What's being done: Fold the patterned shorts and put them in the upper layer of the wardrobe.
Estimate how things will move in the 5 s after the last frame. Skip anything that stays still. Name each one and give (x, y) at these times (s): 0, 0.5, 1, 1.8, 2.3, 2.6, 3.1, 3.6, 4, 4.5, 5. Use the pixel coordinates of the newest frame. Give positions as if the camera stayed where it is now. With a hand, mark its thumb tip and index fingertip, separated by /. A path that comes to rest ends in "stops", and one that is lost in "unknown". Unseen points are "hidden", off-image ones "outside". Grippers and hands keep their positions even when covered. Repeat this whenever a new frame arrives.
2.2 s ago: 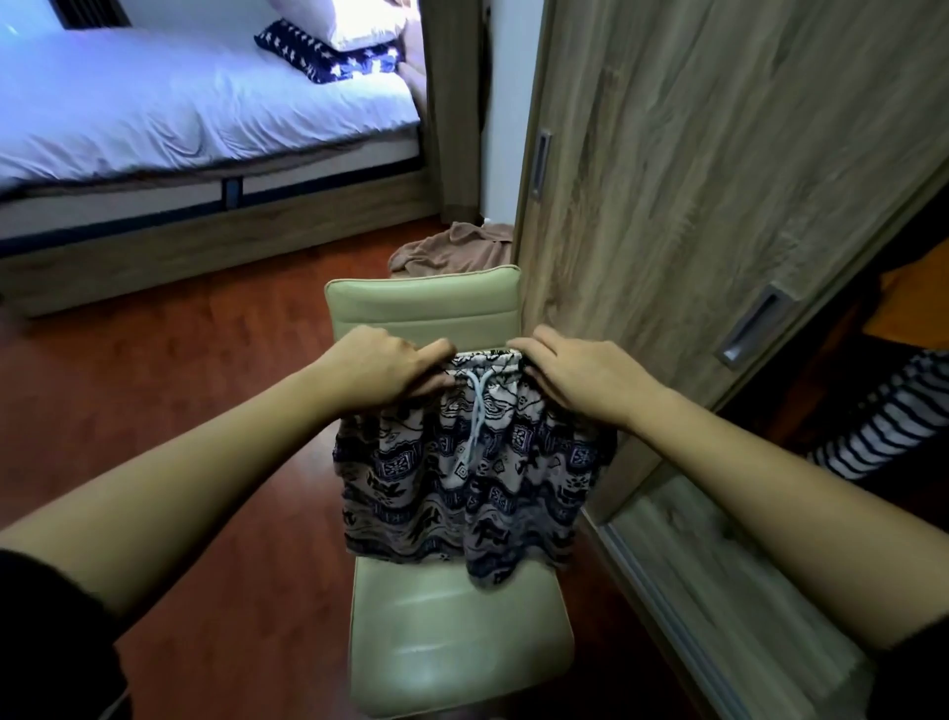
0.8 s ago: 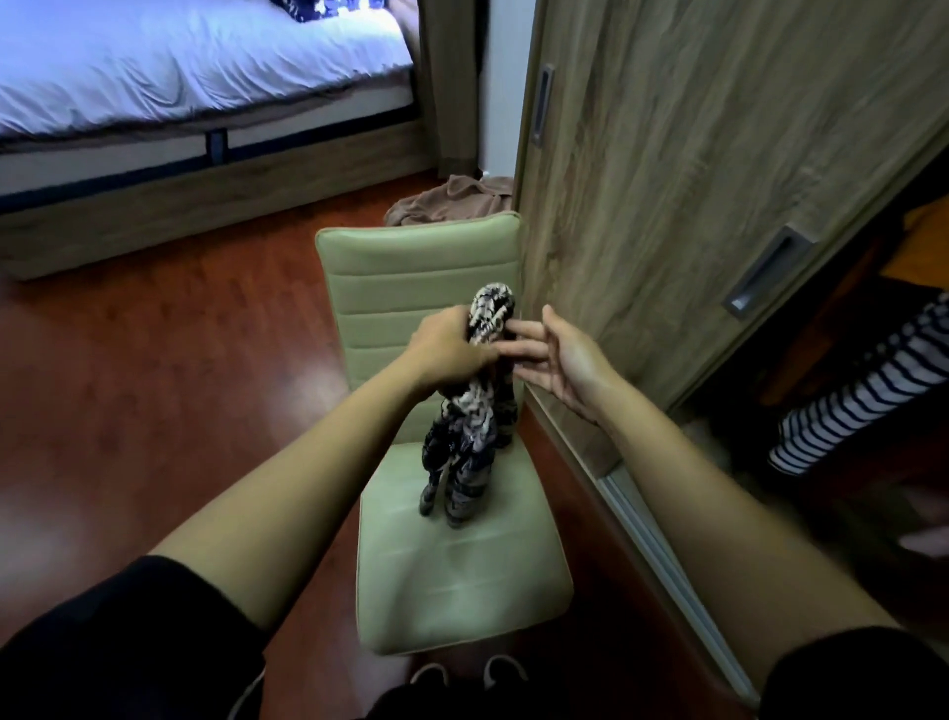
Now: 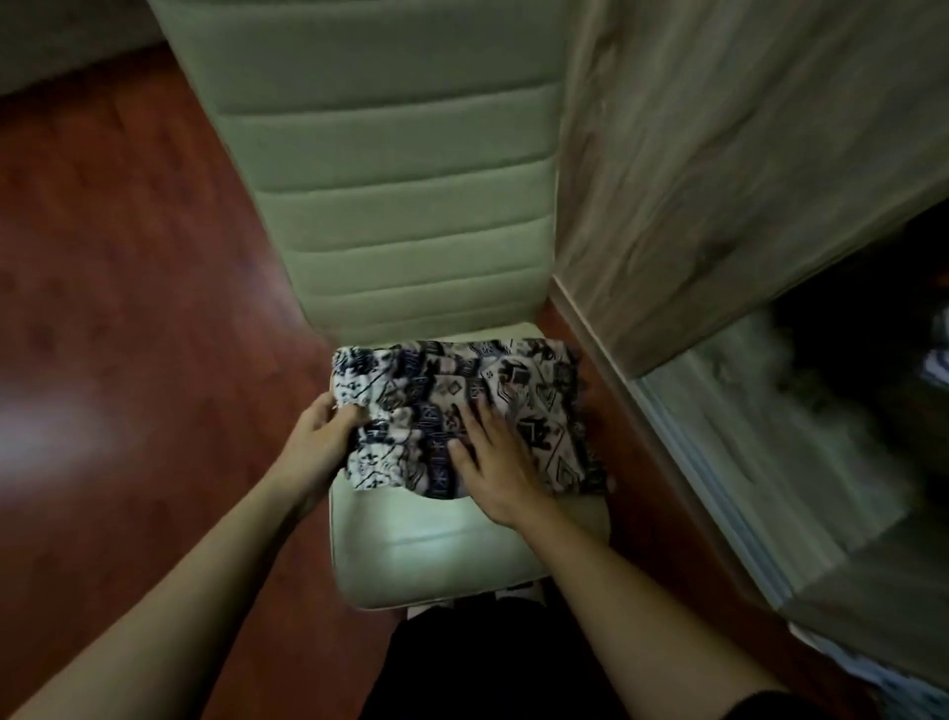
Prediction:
black and white patterned shorts: (457, 416) (444, 433) (442, 428) (438, 430) (449, 422) (462, 424) (460, 424) (465, 419) (500, 421) (512, 414) (527, 414)
left hand: (357, 419)/(363, 414) (310, 434)/(297, 421) (313, 409)/(288, 414) (315, 443)/(283, 429) (388, 429)/(346, 387) (441, 478)/(430, 427) (428, 472)/(423, 437) (417, 457)/(396, 443) (479, 493)/(472, 436) (533, 499)/(537, 457) (555, 486)/(543, 449)
right hand: (452, 444)/(464, 403) (512, 424)/(528, 412) (524, 331)/(530, 332) (426, 459)/(425, 420) (443, 391)/(424, 400) (421, 404)/(430, 385) (426, 414)/(425, 379) (429, 427)/(432, 387) (443, 364)/(442, 387) (510, 355)/(513, 348) (545, 347)/(557, 344)

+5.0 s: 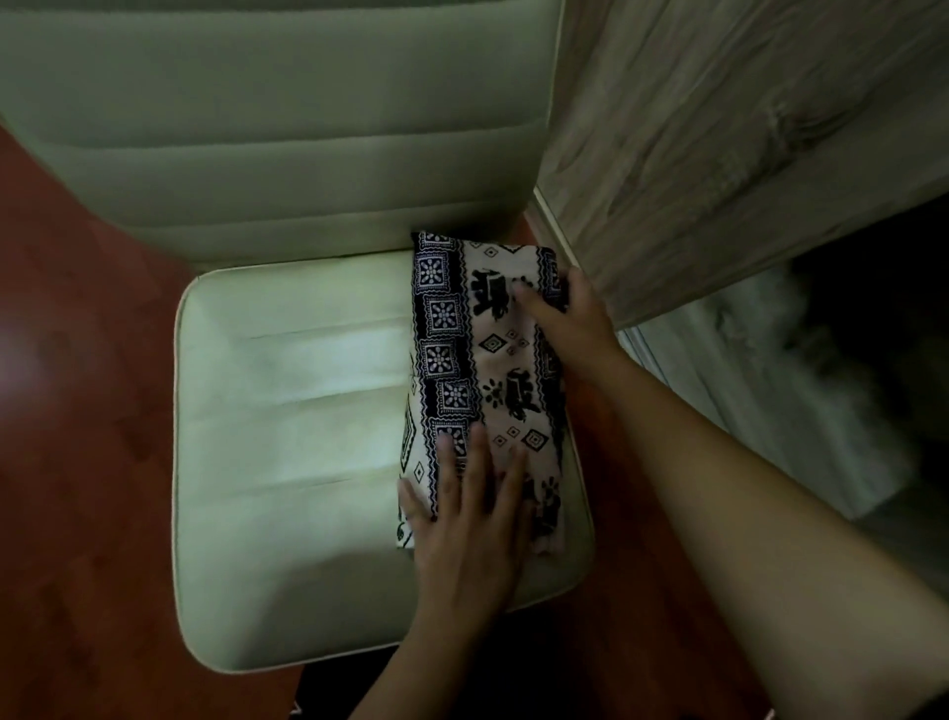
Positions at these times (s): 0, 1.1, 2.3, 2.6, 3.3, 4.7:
black and white patterned shorts: (485, 389) (470, 395) (423, 394) (427, 394) (401, 419) (402, 420)
left hand: (522, 503)/(506, 443) (437, 515)/(446, 493) (254, 442)/(250, 420) (304, 427)/(295, 425) (245, 456)/(256, 483) (267, 498)/(273, 436)
right hand: (520, 282)/(539, 278) (476, 365)/(484, 307) (352, 450)/(360, 375) (543, 368)/(583, 363) (542, 394)/(560, 385) (375, 513)/(365, 416)

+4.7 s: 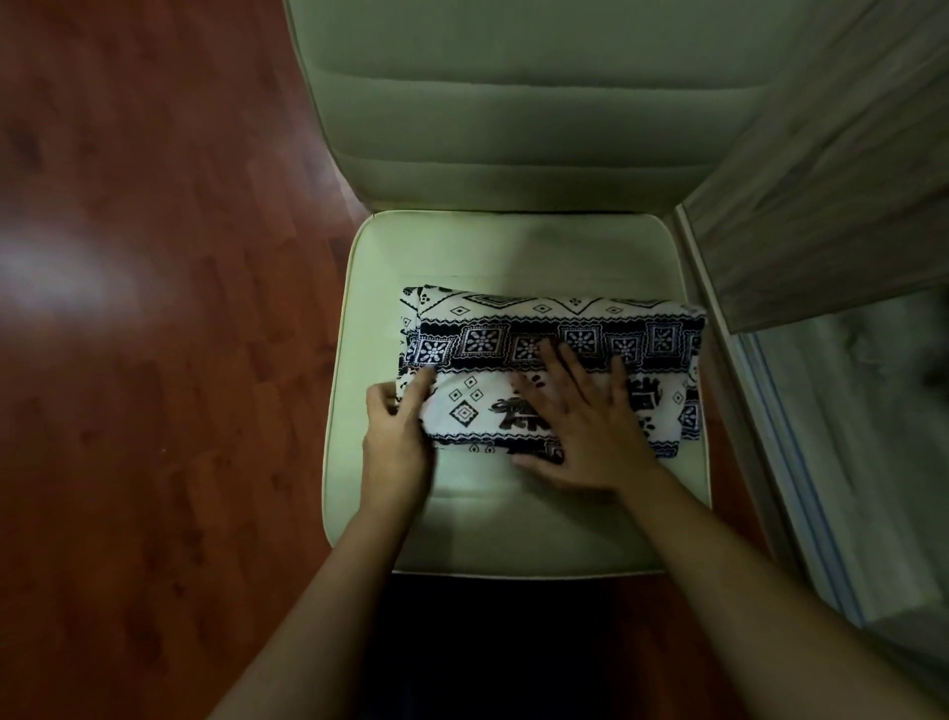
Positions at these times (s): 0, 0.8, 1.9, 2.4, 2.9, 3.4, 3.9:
black and white patterned shorts: (549, 371) (549, 382) (550, 376) (545, 362) (534, 361) (531, 360) (556, 346)
left hand: (414, 420)/(428, 365) (488, 397)/(439, 331) (484, 294)/(435, 252) (516, 347)/(480, 299) (512, 384)/(504, 287) (491, 413)/(500, 332) (505, 398)/(530, 288)
right hand: (510, 452)/(516, 362) (583, 398)/(618, 338) (652, 352)/(711, 379) (595, 354)/(651, 376) (562, 355)/(630, 363) (547, 355)/(579, 317) (598, 332)/(668, 243)

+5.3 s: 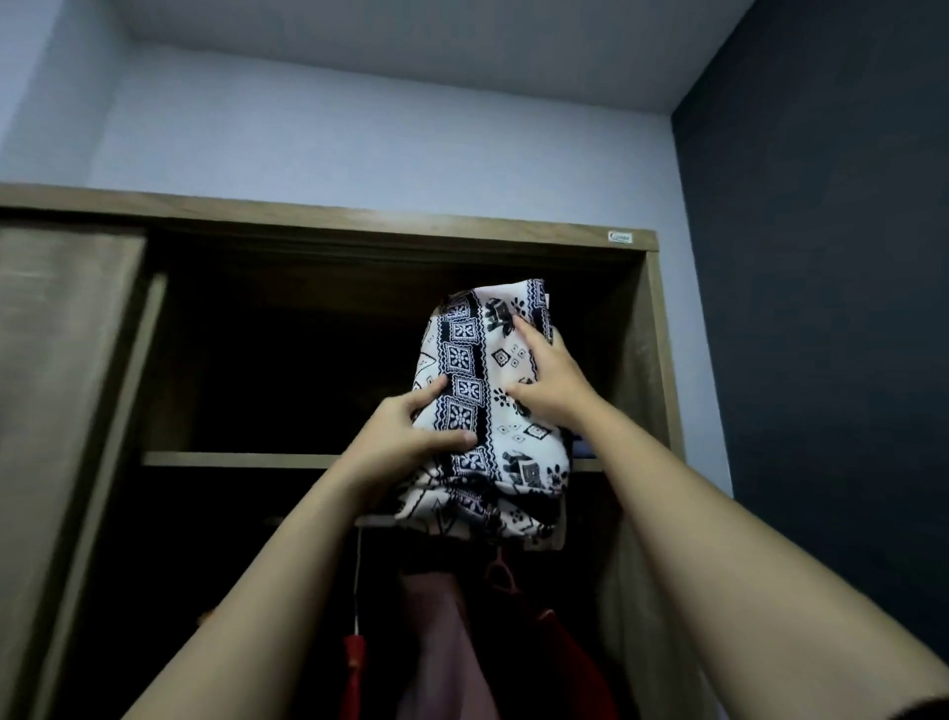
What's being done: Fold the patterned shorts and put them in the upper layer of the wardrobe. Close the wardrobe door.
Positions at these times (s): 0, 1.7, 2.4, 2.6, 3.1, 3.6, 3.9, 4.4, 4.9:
black and white patterned shorts: (486, 408) (503, 392) (506, 412) (507, 409) (500, 421) (500, 421) hidden hidden hidden
wooden sliding wardrobe door: (52, 445) (52, 445) (52, 445) (52, 445) (52, 445) (52, 445) (52, 445) outside outside
left hand: (475, 443)/(451, 378) (488, 366)/(506, 374) (485, 418)/(486, 404) (484, 410)/(489, 396) (466, 400)/(459, 366) (181, 632)/(175, 564) outside outside outside
right hand: (510, 385)/(511, 313) (537, 385)/(506, 349) (525, 420)/(513, 381) (529, 422)/(513, 386) (526, 414)/(529, 365) outside/(227, 709) outside outside outside

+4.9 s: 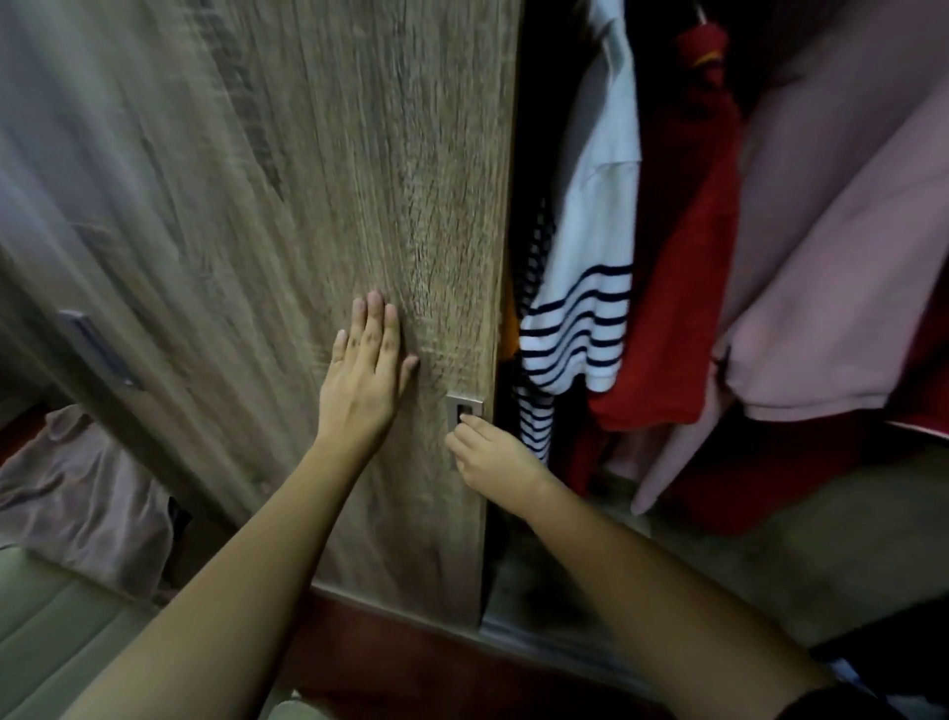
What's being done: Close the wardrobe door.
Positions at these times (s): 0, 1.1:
wooden sliding wardrobe door: (304, 275) (687, 308)
left hand: (408, 352)/(377, 301) (838, 451)/(890, 402)
right hand: (480, 474)/(475, 464) (857, 577)/(847, 551)

